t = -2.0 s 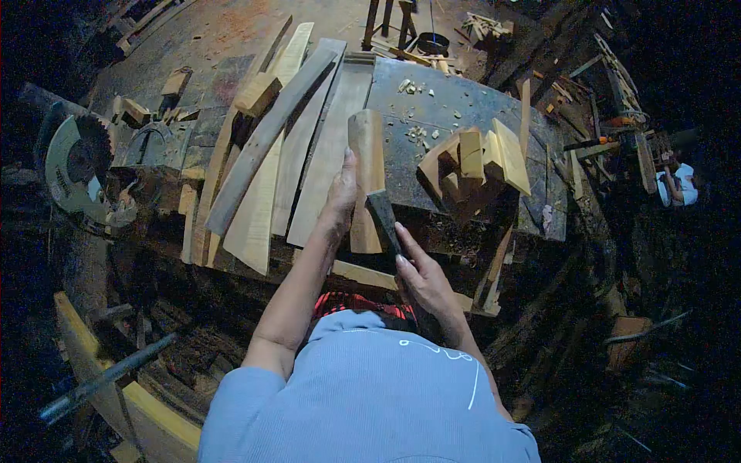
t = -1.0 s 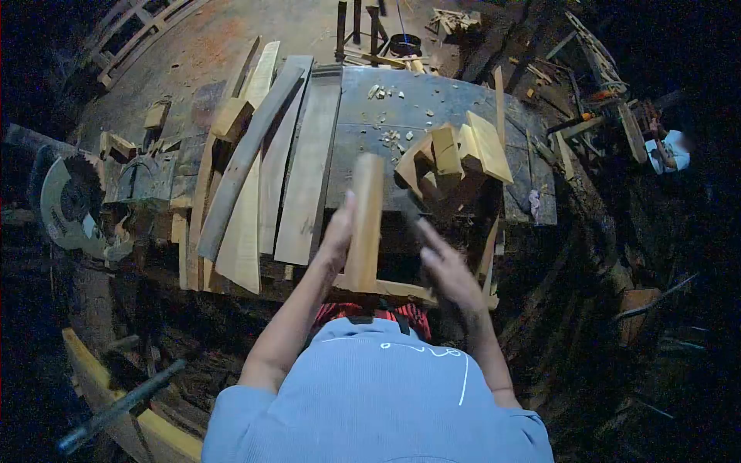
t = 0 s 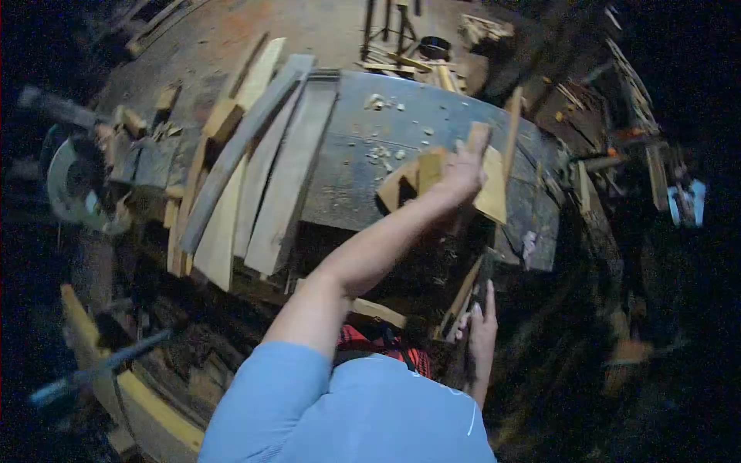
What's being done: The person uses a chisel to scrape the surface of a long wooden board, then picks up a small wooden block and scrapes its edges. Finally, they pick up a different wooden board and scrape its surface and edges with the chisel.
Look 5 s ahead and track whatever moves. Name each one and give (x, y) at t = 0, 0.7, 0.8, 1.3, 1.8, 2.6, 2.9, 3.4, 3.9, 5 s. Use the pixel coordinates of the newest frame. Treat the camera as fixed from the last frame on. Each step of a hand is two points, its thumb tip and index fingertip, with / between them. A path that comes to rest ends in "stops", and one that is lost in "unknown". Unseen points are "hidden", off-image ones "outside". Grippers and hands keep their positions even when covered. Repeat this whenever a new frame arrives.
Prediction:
wide-bladed chisel: (480, 292) (471, 295) (469, 295) (423, 295) (359, 317) (397, 291) (369, 319) (337, 320) (324, 299) (328, 286)
short light-brown wooden block: (475, 148) (475, 159) (473, 159) (468, 182) stops
long curved board with grooved end: (295, 169) (295, 169) (295, 169) (300, 163) (305, 164) (310, 169) (321, 163) (336, 165) stops
left hand: (477, 175)/(475, 131) (483, 187)/(487, 155) (485, 187)/(487, 155) (265, 231)/(250, 217) (270, 248)/(260, 240) (300, 244)/(299, 234) (308, 234)/(302, 226) (305, 229)/(326, 235) (299, 232)/(323, 239) (298, 233)/(321, 242)
right hand: (476, 305)/(491, 283) (465, 315)/(482, 291) (461, 316)/(477, 292) (416, 318)/(432, 294) (355, 338)/(369, 310) (387, 329)/(403, 294) (365, 356)/(380, 320) (338, 367)/(353, 337) (325, 344)/(332, 314) (322, 328)/(329, 301)

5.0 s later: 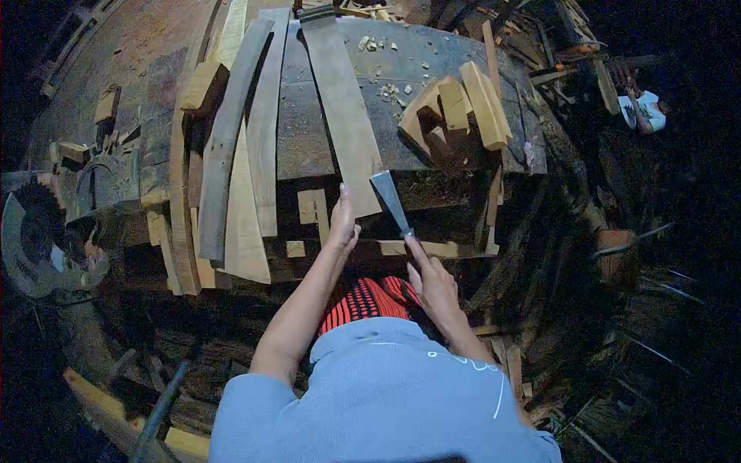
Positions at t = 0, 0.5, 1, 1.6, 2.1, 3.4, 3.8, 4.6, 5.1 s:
wide-bladed chisel: (404, 227) (399, 218) (403, 204) (394, 147) (388, 137) (349, 47) (354, 63) (345, 53) (408, 161)
left hand: (342, 185)/(360, 190) (341, 184)/(356, 190) (339, 188)/(352, 189) (343, 185)/(343, 189) (341, 188)/(344, 191) (345, 187)/(346, 193) (345, 187)/(347, 193) (347, 188)/(348, 194) (351, 189)/(368, 188)
right hand: (411, 272)/(412, 240) (406, 259)/(406, 227) (417, 245)/(414, 212) (413, 181)/(405, 153) (408, 172)/(397, 141) (362, 67)/(354, 52) (369, 88)/(361, 68) (354, 72)/(350, 54) (433, 191)/(425, 161)

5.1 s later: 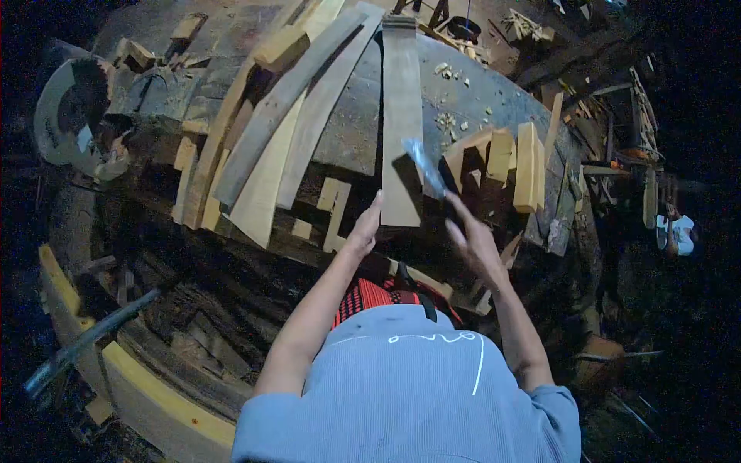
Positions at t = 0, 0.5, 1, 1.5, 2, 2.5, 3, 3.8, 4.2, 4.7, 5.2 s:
wide-bladed chisel: (439, 188) (433, 272) (430, 265) (428, 245) (426, 219) (421, 187) (420, 171) (412, 122) (416, 123) (416, 116) (414, 110)
left hand: (376, 195)/(393, 201) (379, 193)/(408, 192) (381, 198)/(407, 197) (377, 197)/(407, 196) (383, 199)/(404, 199) (385, 203)/(396, 202) (385, 205)/(395, 204) (384, 206)/(390, 207) (385, 207)/(392, 209) (389, 213)/(379, 215) (386, 211)/(388, 214)
right hand: (451, 225)/(453, 194) (445, 315)/(445, 280) (444, 307)/(440, 273) (443, 285)/(440, 250) (439, 261)/(438, 225) (437, 225)/(432, 194) (431, 212)/(429, 178) (422, 153)/(421, 125) (423, 157)/(424, 128) (424, 149)/(426, 122) (422, 141)/(422, 113)

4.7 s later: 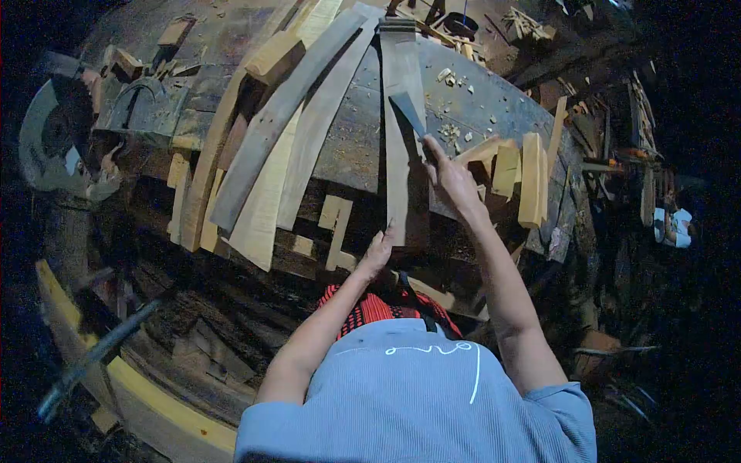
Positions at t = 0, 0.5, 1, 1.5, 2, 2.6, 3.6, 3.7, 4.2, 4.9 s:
wide-bladed chisel: (421, 132) (420, 125) (417, 113) (413, 94) (410, 74) (415, 77) (451, 241) (452, 244) (455, 272) (449, 298)
long curved board with grooved end: (404, 131) (403, 130) (403, 130) (404, 130) (403, 132) (404, 129) (414, 137) (414, 137) (418, 149) (416, 153)
left hand: (392, 229)/(381, 228) (390, 231)/(391, 230) (389, 226)/(389, 236) (390, 225)/(387, 234) (383, 226)/(381, 232) (386, 227)/(384, 228) (426, 237)/(386, 197) (423, 237)/(385, 196) (413, 252)/(398, 217) (402, 260)/(391, 231)
right hand: (430, 167)/(432, 138) (427, 159)/(428, 129) (422, 142)/(424, 117) (418, 119)/(420, 99) (412, 98)/(414, 79) (419, 99)/(422, 77) (450, 277)/(461, 258) (450, 279)/(461, 260) (457, 309)/(470, 282) (451, 334)/(459, 308)

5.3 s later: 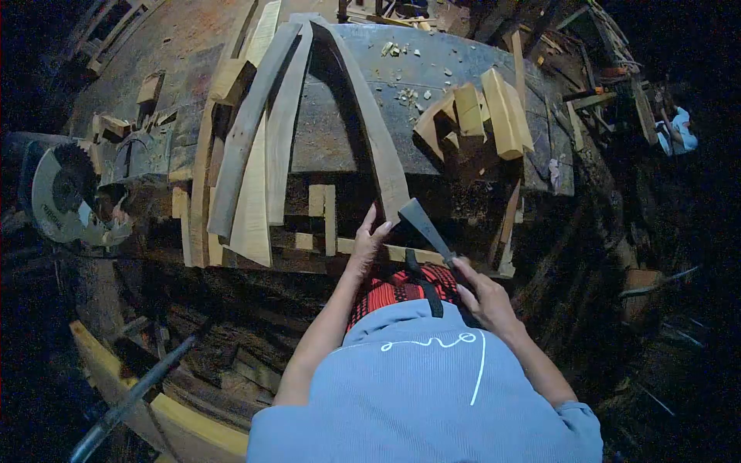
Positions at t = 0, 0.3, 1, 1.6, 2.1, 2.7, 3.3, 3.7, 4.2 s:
wide-bladed chisel: (446, 252) (442, 235) (437, 254) (431, 238) (435, 255) (419, 214) (411, 180) (427, 205) (422, 194)
left hand: (389, 222)/(376, 205) (389, 221)/(375, 204) (387, 223)/(378, 205) (389, 224)/(380, 204) (389, 223)/(379, 204) (390, 223)/(376, 207) (391, 224)/(374, 206) (374, 187)/(355, 174) (380, 172)/(368, 160)
right hand: (459, 289)/(459, 258) (455, 270)/(454, 239) (452, 286)/(450, 256) (444, 272)/(443, 241) (450, 288)/(447, 258) (432, 248)/(431, 216) (425, 214)/(424, 183) (441, 238)/(440, 208) (433, 225)/(431, 200)

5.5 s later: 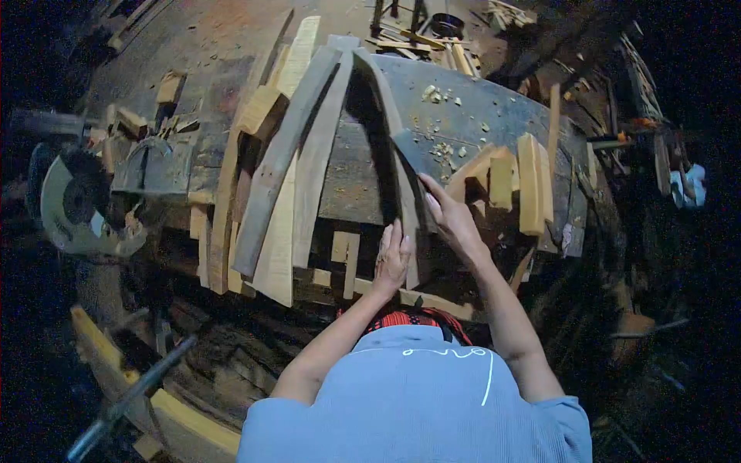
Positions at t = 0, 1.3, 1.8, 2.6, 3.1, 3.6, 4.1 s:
wide-bladed chisel: (420, 171) (391, 79) (449, 215) (450, 299) (438, 305) (428, 288) (421, 253)
long curved board with grooved end: (403, 164) (400, 161) (404, 163) (390, 190) (384, 187) stops
left hand: (407, 239)/(396, 218) (405, 242)/(395, 223) (435, 268)/(396, 231) (399, 284)/(379, 256) (392, 285)/(374, 269) stops
right hand: (430, 199)/(426, 177) (393, 89)/(397, 78) (448, 234)/(453, 218) (452, 318)/(457, 292) (444, 328)/(444, 307) (436, 311)/(436, 288) (427, 277)/(428, 252)

